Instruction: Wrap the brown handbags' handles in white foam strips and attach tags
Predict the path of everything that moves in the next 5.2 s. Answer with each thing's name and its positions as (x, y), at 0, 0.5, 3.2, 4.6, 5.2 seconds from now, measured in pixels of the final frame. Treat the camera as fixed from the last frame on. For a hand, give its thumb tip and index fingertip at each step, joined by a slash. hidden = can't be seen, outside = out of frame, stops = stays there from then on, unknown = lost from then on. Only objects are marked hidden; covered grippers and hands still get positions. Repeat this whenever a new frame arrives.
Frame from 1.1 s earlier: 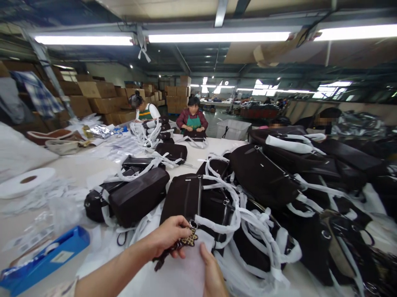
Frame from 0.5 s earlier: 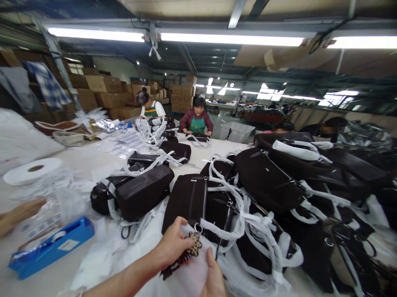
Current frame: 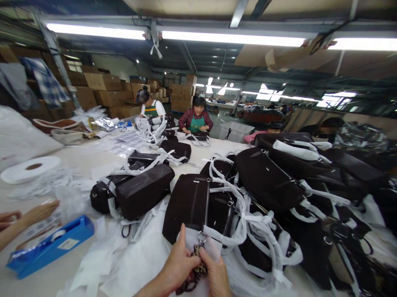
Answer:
leopard-print bag charm: (198, 262) (213, 270) (203, 266) (204, 270) (210, 269)
white foam wrapping sheet: (208, 251) (213, 263) (201, 292) (206, 280) (199, 272)
left hand: (198, 260)/(180, 226) (207, 246)/(200, 255) (209, 247)/(209, 252) (210, 250)/(211, 256) (207, 253)/(208, 252)
right hand: (201, 245)/(203, 235) (215, 256)/(212, 248) (229, 279)/(216, 277) (214, 254)/(209, 256) (213, 251)/(209, 252)

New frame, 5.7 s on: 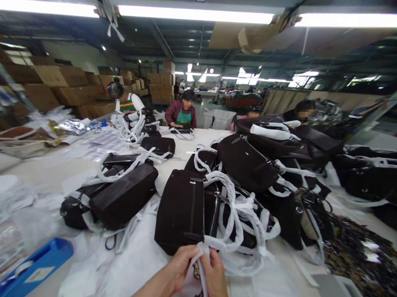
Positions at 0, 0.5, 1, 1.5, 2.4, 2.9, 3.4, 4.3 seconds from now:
leopard-print bag charm: (197, 270) (198, 275) (205, 274) hidden hidden hidden hidden (195, 270)
white foam wrapping sheet: (198, 272) (204, 275) (200, 283) (202, 281) (201, 275) (204, 282) (207, 276) (202, 267)
left hand: (201, 251)/(202, 254) (204, 247)/(205, 251) (204, 263)/(208, 258) (205, 267)/(202, 260) (204, 257)/(208, 263) (200, 251)/(201, 264) (202, 245)/(205, 249) (199, 240)/(208, 243)
right hand: (199, 251)/(199, 249) (202, 257)/(201, 250) (205, 259)/(202, 253) unknown

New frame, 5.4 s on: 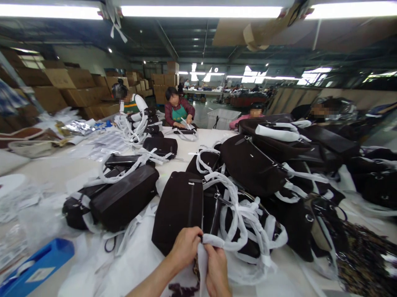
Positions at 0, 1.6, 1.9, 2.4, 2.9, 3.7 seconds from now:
white foam wrapping sheet: (202, 268) (196, 273) (196, 274) (194, 270) (195, 266) (178, 262)
left hand: (198, 238)/(206, 239) (202, 245)/(205, 258) (203, 243)/(208, 259) (199, 241)/(204, 259) unknown
right hand: (204, 238)/(206, 238) (197, 243)/(199, 242) (197, 244)/(198, 243) (198, 244)/(199, 250) (195, 237)/(195, 242) (191, 232)/(187, 234)

